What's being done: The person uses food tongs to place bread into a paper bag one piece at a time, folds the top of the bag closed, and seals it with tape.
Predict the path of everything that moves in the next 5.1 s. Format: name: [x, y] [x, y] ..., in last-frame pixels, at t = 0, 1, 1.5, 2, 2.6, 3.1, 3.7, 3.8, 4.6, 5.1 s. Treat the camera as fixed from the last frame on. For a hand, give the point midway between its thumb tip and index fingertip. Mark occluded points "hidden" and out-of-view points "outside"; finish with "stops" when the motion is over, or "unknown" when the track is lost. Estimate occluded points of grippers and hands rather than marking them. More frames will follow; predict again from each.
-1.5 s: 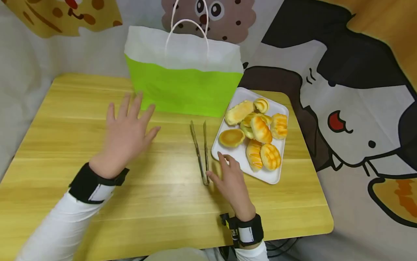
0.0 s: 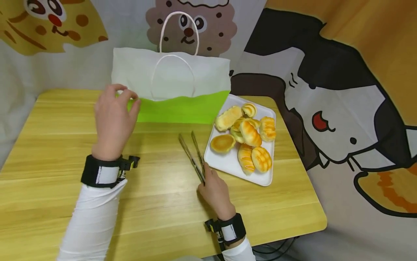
metal food tongs: [195, 159] [204, 164] [242, 154] [256, 155] [257, 150] [259, 150] [281, 143] [286, 140] [241, 113] [220, 117]
oblong bread roll with pale underside: [250, 133] [250, 133] [250, 133] [250, 133] [249, 131] [251, 130] [272, 119] [276, 116] [224, 76] [205, 89]
left hand: [138, 99] [137, 116] [137, 119] [139, 120] [139, 122] [138, 123] [138, 122] [138, 123] [137, 125] [136, 126]
right hand: [206, 173] [215, 176] [252, 171] [265, 169] [264, 164] [267, 163] [284, 161] [287, 158] [250, 134] [233, 137]

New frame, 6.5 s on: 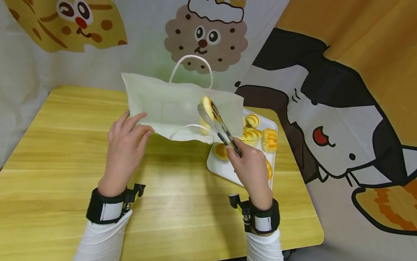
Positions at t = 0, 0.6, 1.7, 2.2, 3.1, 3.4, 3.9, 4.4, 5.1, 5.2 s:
metal food tongs: [220, 128] [217, 129] [220, 121] [226, 122] [272, 147] [278, 156] [288, 167] [266, 175] [246, 171] [242, 169]
right hand: [230, 144] [230, 145] [233, 137] [239, 139] [276, 164] [283, 171] [294, 181] [274, 188] [254, 190] [251, 188]

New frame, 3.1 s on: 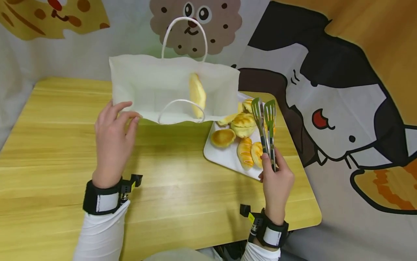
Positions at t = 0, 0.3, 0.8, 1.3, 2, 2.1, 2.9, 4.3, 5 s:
metal food tongs: [267, 133] [274, 143] [284, 154] [262, 162] [242, 159] [238, 157] [231, 150] [243, 152] [278, 122]
egg tart: [223, 138] [223, 138] [223, 138] [223, 138] [223, 138] [223, 138] [221, 131] [229, 130] [269, 85]
right hand: [271, 150] [279, 158] [290, 167] [270, 175] [250, 177] [248, 176] [236, 168] [252, 171] [280, 148]

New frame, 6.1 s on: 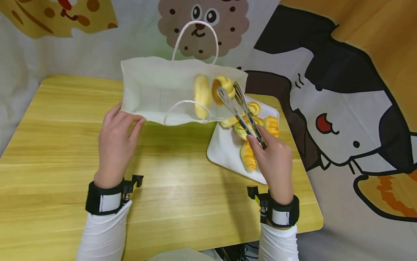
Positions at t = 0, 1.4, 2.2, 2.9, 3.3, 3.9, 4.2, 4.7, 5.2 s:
metal food tongs: [242, 116] [238, 119] [245, 122] [267, 133] [275, 142] [281, 150] [284, 161] [289, 181] [282, 199]
egg tart: [223, 90] [208, 105] stops
right hand: [255, 131] [250, 135] [257, 140] [275, 153] [282, 160] [287, 168] [288, 178] [294, 197] [289, 214]

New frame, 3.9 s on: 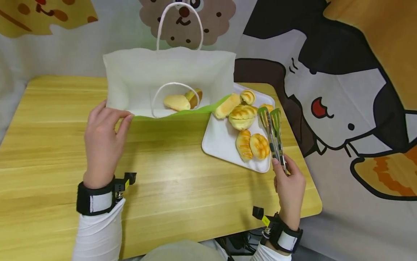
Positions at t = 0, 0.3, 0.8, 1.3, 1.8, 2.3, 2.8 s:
metal food tongs: [274, 139] [278, 150] [284, 169] [277, 188] [270, 183] [268, 174] [267, 172]
right hand: [281, 156] [283, 166] [290, 185] [285, 203] [278, 197] [272, 185] [271, 183]

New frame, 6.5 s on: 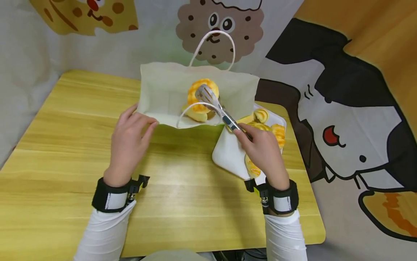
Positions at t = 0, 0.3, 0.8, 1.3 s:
metal food tongs: [222, 112] [213, 110] [204, 112] [203, 106]
round crosshatched bun: [203, 96] [194, 100] [186, 104] [176, 112]
right hand: [237, 129] [230, 125] [224, 124] [222, 121]

